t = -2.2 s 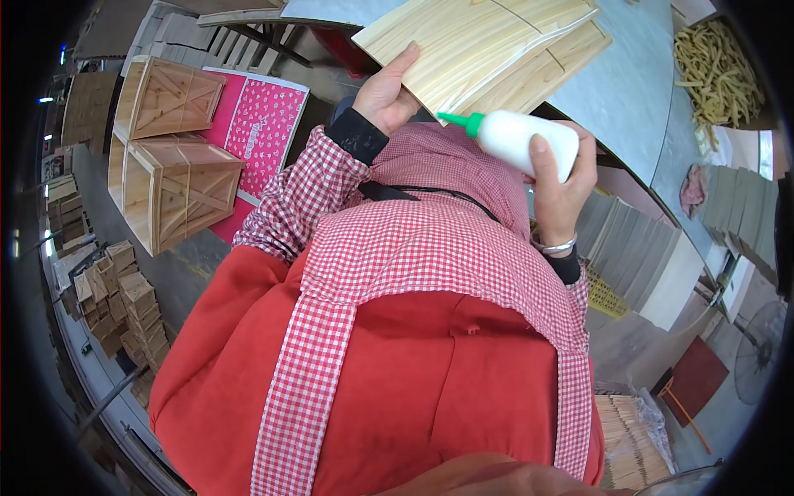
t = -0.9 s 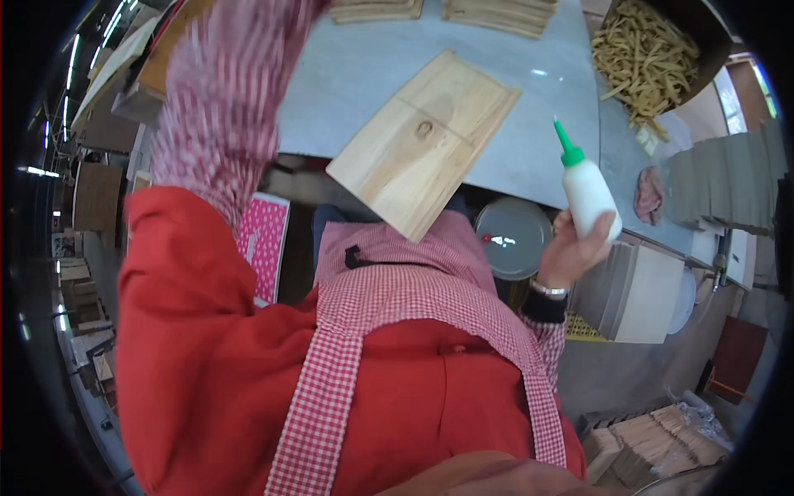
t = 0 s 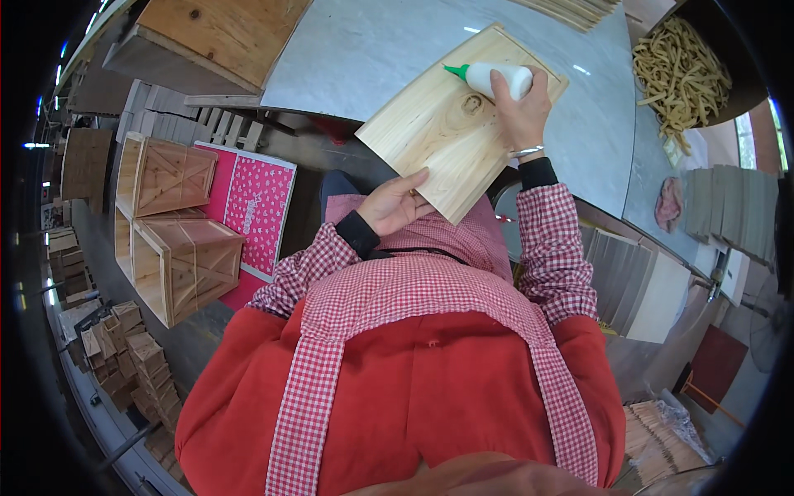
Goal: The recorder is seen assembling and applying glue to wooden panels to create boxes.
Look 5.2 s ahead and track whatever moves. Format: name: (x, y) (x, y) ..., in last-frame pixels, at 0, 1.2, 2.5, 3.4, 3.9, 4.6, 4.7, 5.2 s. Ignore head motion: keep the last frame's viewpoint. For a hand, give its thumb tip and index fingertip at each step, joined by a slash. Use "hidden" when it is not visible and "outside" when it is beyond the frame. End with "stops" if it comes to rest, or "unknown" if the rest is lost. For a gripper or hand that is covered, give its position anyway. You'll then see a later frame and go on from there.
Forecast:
white glue bottle with green nozzle: (496, 79) (609, 127) (537, 206) (617, 160) (617, 139) (621, 138) (625, 142) (634, 143)
wooden panel with large dark knot: (457, 124) (468, 117) (459, 106) (340, 69) stops
left hand: (424, 170)/(435, 167) (423, 160)/(436, 157) (432, 136)/(444, 128) (289, 114)/(290, 122) unknown
right hand: (495, 74)/(523, 70) (624, 128)/(621, 137) (548, 205)/(556, 196) (644, 173)/(627, 162) (641, 153)/(626, 145) (644, 151)/(631, 146) (648, 156)/(635, 150) (666, 179)/(646, 161)

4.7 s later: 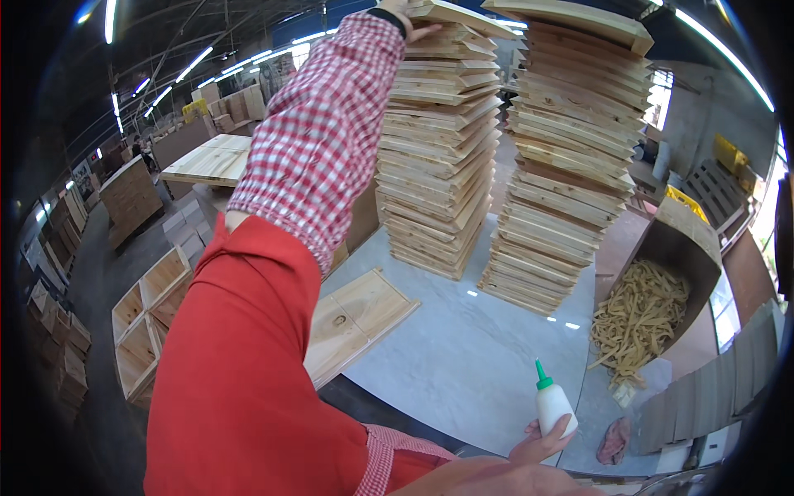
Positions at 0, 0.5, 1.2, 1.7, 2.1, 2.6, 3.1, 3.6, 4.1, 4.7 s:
white glue bottle with green nozzle: (555, 408) (553, 412) (551, 407) (517, 337) (544, 354) (528, 376) (483, 379) (531, 430) (563, 422) (570, 391)
grooved wooden panel: (457, 12) (462, 169) (442, 402) (443, 403) (445, 402) (441, 403) (438, 410) (440, 410) (449, 405) (445, 401)
left hand: outside (281, 117)/(301, 110) (414, 447)/(419, 443) (388, 438)/(382, 442) (388, 437)/(382, 441) (390, 436)/(387, 440) (390, 439)/(387, 443) (403, 446)/(406, 452) (389, 432)/(402, 436) (382, 428)/(396, 428)
right hand: (572, 416)/(567, 411) (578, 433)/(566, 421) (569, 412)/(566, 410) (519, 332)/(542, 328) (544, 352)/(565, 341) (529, 373)/(550, 367) (485, 377)/(506, 367) (537, 431)/(555, 424) (576, 425)/(575, 425) (581, 388)/(582, 393)

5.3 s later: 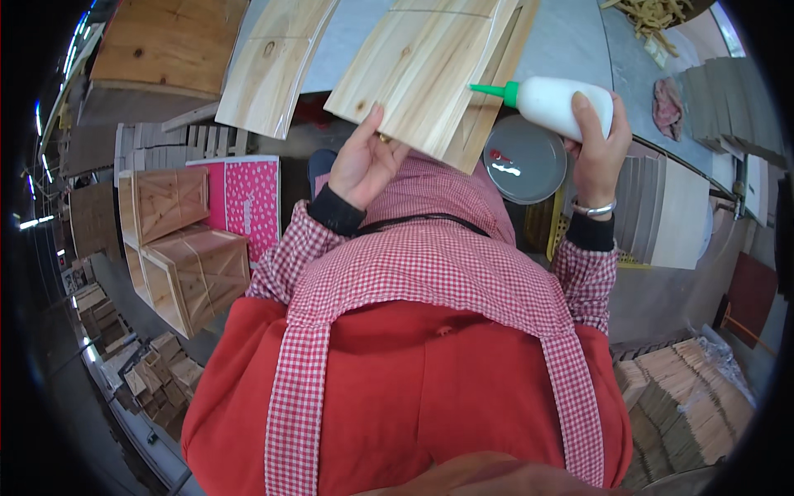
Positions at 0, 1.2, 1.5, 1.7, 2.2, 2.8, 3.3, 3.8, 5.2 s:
white glue bottle with green nozzle: (561, 105) (570, 104) (605, 28) (585, 7) (574, 14) (608, 50) (628, 66) (632, 74) outside
grooved wooden panel: (422, 56) (419, 46) (406, 58) (403, 65) (402, 71) (350, 49) hidden hidden hidden
wooden panel with X-braced back: (488, 105) (488, 105) (488, 105) (488, 105) (488, 105) (488, 105) (488, 105) (488, 105) (410, 67)
left hand: (373, 108)/(393, 100) (360, 107)/(381, 91) (341, 124)/(360, 106) (340, 133)/(358, 115) (340, 138)/(355, 120) (292, 143)/(306, 112) unknown
right hand: (582, 94)/(582, 92) (592, 103)/(591, 99) (625, 29)/(625, 38) (603, 1)/(608, 17) (586, 5)/(599, 21) (639, 62)/(630, 57) (663, 86)/(646, 77) (666, 91)/(645, 82) outside

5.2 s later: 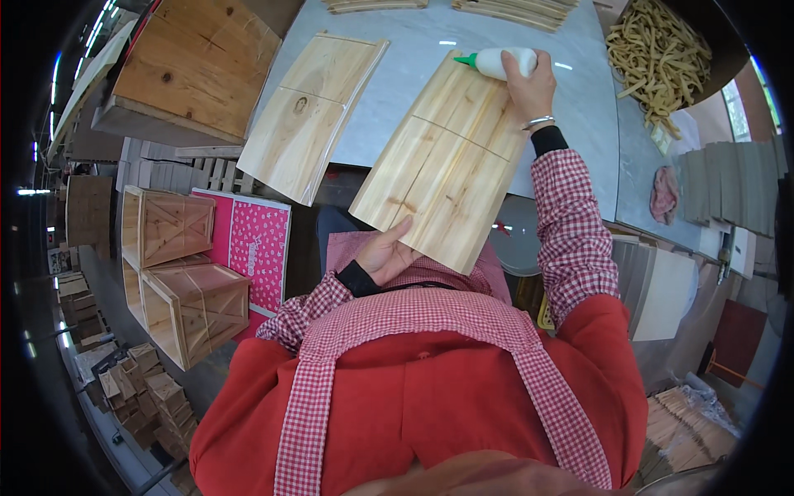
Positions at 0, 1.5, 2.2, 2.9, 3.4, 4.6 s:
white glue bottle with green nozzle: (502, 63) (558, 174) (598, 144) (582, 137) (546, 223) (562, 168)
wooden panel with X-braced back: (449, 161) (443, 176) (464, 168) (460, 160) (449, 165) (459, 148)
left hand: (408, 220)/(424, 210) (428, 219)/(444, 211) (405, 219)/(423, 203) (400, 207)/(417, 193) (405, 180)/(426, 166) (401, 183)/(421, 168)
right hand: (506, 54)/(529, 53) (562, 168)/(581, 157) (613, 144)/(610, 145) (598, 132)/(597, 136) (562, 220)/(568, 208) (574, 167)/(582, 165)

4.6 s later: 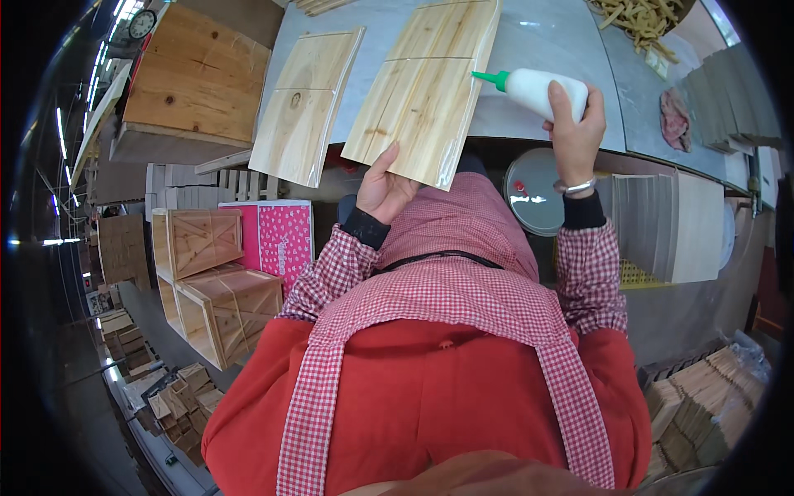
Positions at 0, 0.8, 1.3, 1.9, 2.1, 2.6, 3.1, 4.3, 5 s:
white glue bottle with green nozzle: (543, 94) (556, 37) (546, 30) (567, 35) (611, 69) (653, 81) (553, 26) (655, 85) (655, 85)
wooden panel with X-braced back: (424, 89) hidden hidden (426, 85) (421, 85) (423, 89) (426, 88) (429, 82) (396, 71)
right hand: (553, 88)/(566, 89) (564, 32)/(577, 42) (550, 21)/(565, 32) (571, 30)/(581, 42) (620, 74)/(624, 82) (654, 85)/(669, 103) (562, 23)/(568, 27) (675, 105)/(685, 124) unknown

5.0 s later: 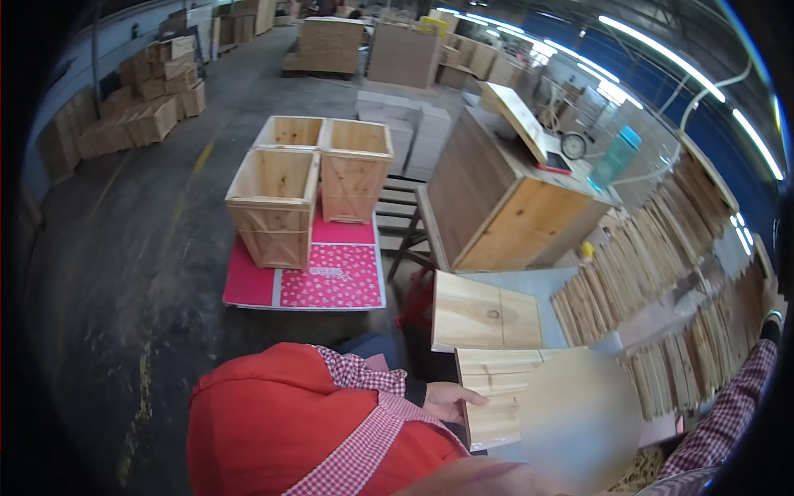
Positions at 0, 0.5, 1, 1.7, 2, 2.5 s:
wooden panel with X-braced back: (527, 394) (518, 368) (508, 352) (499, 333) (514, 341) (529, 362)
grooved wooden panel: hidden hidden (705, 416) (522, 428) stops
left hand: (483, 398)/(494, 394) (483, 381)/(495, 376) (467, 371)/(482, 358) (458, 365)/(467, 340) (475, 374)/(481, 360) (486, 394)/(487, 386)

